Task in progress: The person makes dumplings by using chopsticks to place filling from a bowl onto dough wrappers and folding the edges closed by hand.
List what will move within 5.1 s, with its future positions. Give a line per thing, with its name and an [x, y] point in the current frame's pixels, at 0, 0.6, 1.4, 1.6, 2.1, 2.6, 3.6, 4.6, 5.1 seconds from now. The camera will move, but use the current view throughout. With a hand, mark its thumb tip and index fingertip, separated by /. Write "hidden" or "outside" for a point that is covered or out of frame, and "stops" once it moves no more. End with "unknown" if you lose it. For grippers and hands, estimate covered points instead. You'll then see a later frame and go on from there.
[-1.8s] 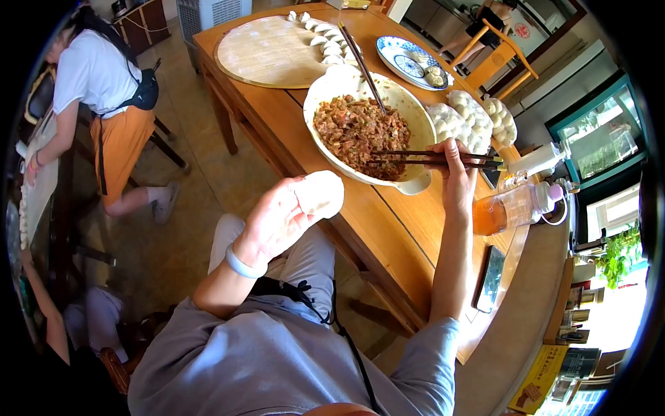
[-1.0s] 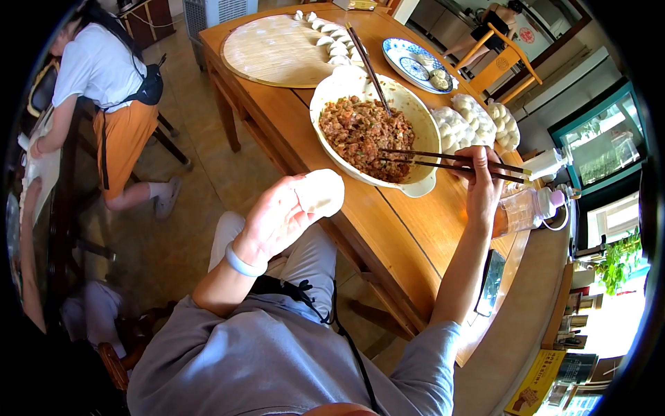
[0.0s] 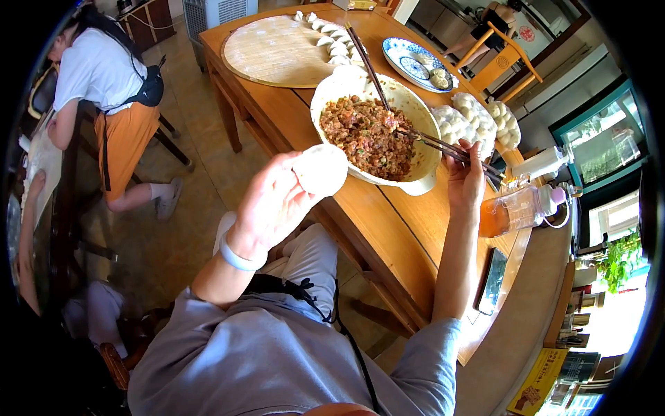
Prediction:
pair of dark chopsticks: [452, 151] [439, 159] [457, 167] [457, 169] [446, 168] [442, 164] [464, 160] [447, 154] [448, 152]
white dumpling wrapper: [321, 170] [352, 153] [356, 164] [357, 165] [358, 167] [359, 167] [335, 165] stops
left hand: [289, 152]/[323, 152] [329, 128]/[358, 130] [333, 139]/[363, 142] [334, 139]/[365, 141] [337, 142]/[367, 146] [337, 142]/[370, 147] [306, 143]/[328, 147] [306, 142]/[331, 146] [308, 141]/[335, 146]
right hand: [479, 144]/[462, 142] [475, 145]/[457, 140] [493, 152]/[473, 147] [495, 156]/[474, 151] [479, 153]/[460, 151] [478, 147]/[459, 148] [481, 144]/[468, 147] [475, 143]/[459, 142] [475, 144]/[458, 142]

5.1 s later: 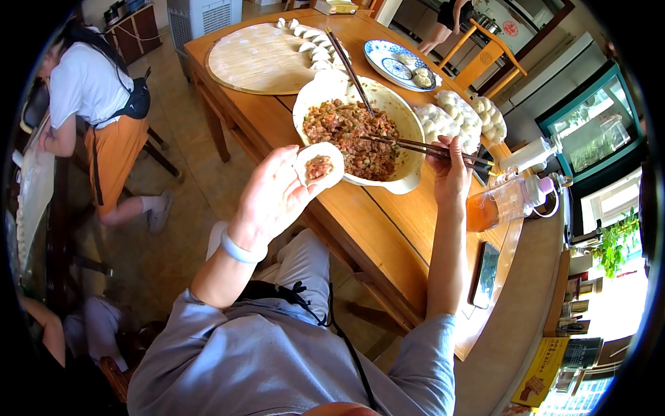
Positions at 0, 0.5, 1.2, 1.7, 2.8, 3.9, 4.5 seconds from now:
pair of dark chopsticks: [430, 150] [424, 153] [415, 161] [416, 166] [445, 163] [362, 191] [362, 191]
white dumpling wrapper: [319, 166] [331, 163] [334, 170] [333, 172] [329, 176] [258, 192] [257, 223]
left hand: [289, 147]/[317, 150] [305, 141]/[330, 143] [311, 148]/[340, 150] [310, 149]/[341, 149] [299, 156]/[325, 160] [238, 171]/[256, 174] [238, 206]/[260, 206]
right hand: [458, 139]/[441, 139] [469, 139]/[448, 137] [463, 141]/[440, 140] [464, 142]/[441, 141] [462, 139]/[450, 144] [361, 219]/[372, 217] [276, 236]/[269, 229]

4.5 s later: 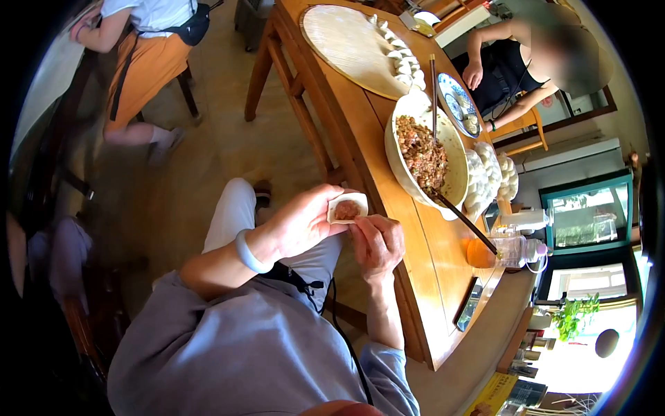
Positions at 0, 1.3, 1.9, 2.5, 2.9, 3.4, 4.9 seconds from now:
white dumpling wrapper: [347, 209] [344, 224] [342, 222] [342, 220] [346, 218] [347, 214] [363, 199]
left hand: [337, 187]/[360, 196] [338, 199]/[362, 204] [338, 195]/[361, 203] [336, 190]/[360, 201] [339, 189]/[357, 198] [369, 227]/[361, 172] [348, 196]/[363, 188]
right hand: [354, 225]/[359, 219] [361, 225]/[367, 222] [352, 226]/[355, 216] [355, 224]/[358, 211] [356, 221]/[357, 209] [365, 212]/[359, 203] [364, 205]/[372, 192]

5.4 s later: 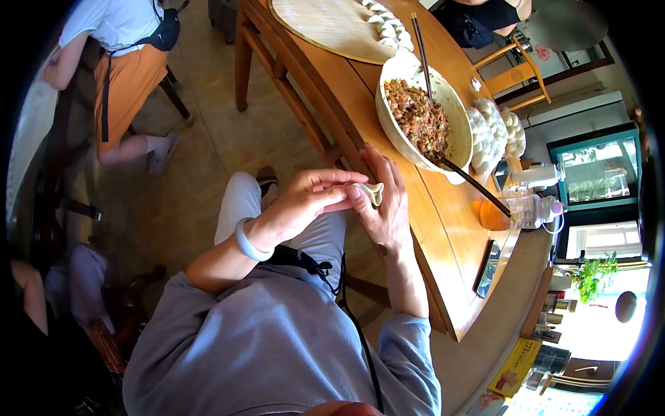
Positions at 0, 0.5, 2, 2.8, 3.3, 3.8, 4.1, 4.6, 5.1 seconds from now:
white dumpling wrapper: [369, 192] [358, 195] [356, 189] [357, 197] [352, 202] [348, 199] [350, 199] [343, 179] [329, 188]
left hand: [346, 187]/[364, 178] [341, 182]/[363, 177] [352, 201]/[348, 158] [349, 195]/[365, 168] [356, 204]/[367, 172] [352, 199]/[359, 164] [349, 194]/[360, 165] [321, 163]/[331, 140] [299, 146]/[342, 169]
right hand: [347, 191]/[374, 147] [354, 193]/[365, 151] [362, 197]/[357, 177] [352, 204]/[341, 180] [380, 200]/[345, 182] [384, 194]/[341, 179] [382, 189]/[337, 175] [365, 175]/[343, 156] [319, 194]/[329, 155]

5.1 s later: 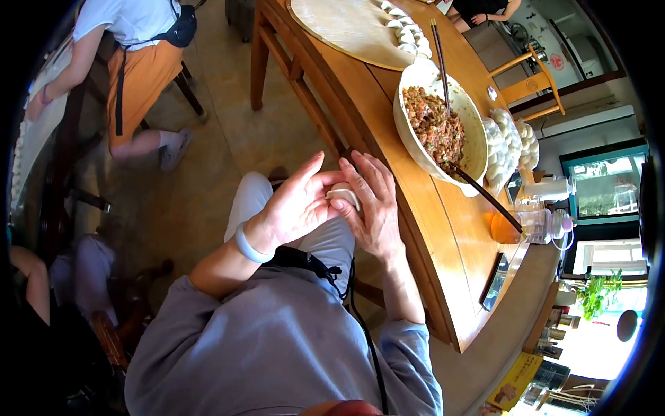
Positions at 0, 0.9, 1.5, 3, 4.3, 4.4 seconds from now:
white dumpling wrapper: [344, 197] [340, 197] [304, 182] [388, 10] hidden hidden
left hand: [316, 153]/[358, 178] [320, 155]/[357, 174] [290, 158]/[317, 161] [389, 11]/[389, 8] [222, 186]/[227, 185] [224, 200]/[229, 199]
right hand: [333, 202]/[345, 163] [340, 211]/[344, 182] [311, 195]/[304, 170] [460, 248]/[463, 244] [458, 259]/[460, 252] [457, 254]/[461, 247]

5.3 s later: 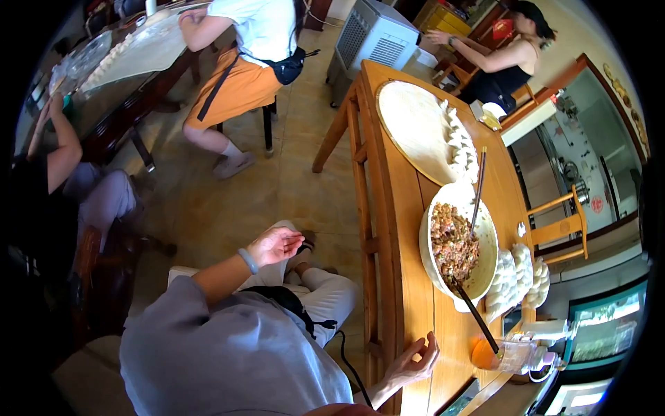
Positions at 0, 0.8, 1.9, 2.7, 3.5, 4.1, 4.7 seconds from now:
left hand: [292, 232]/[299, 234] [317, 229]/[324, 234] [313, 232]/[321, 236] [313, 238]/[320, 241] [305, 238]/[313, 242] stops

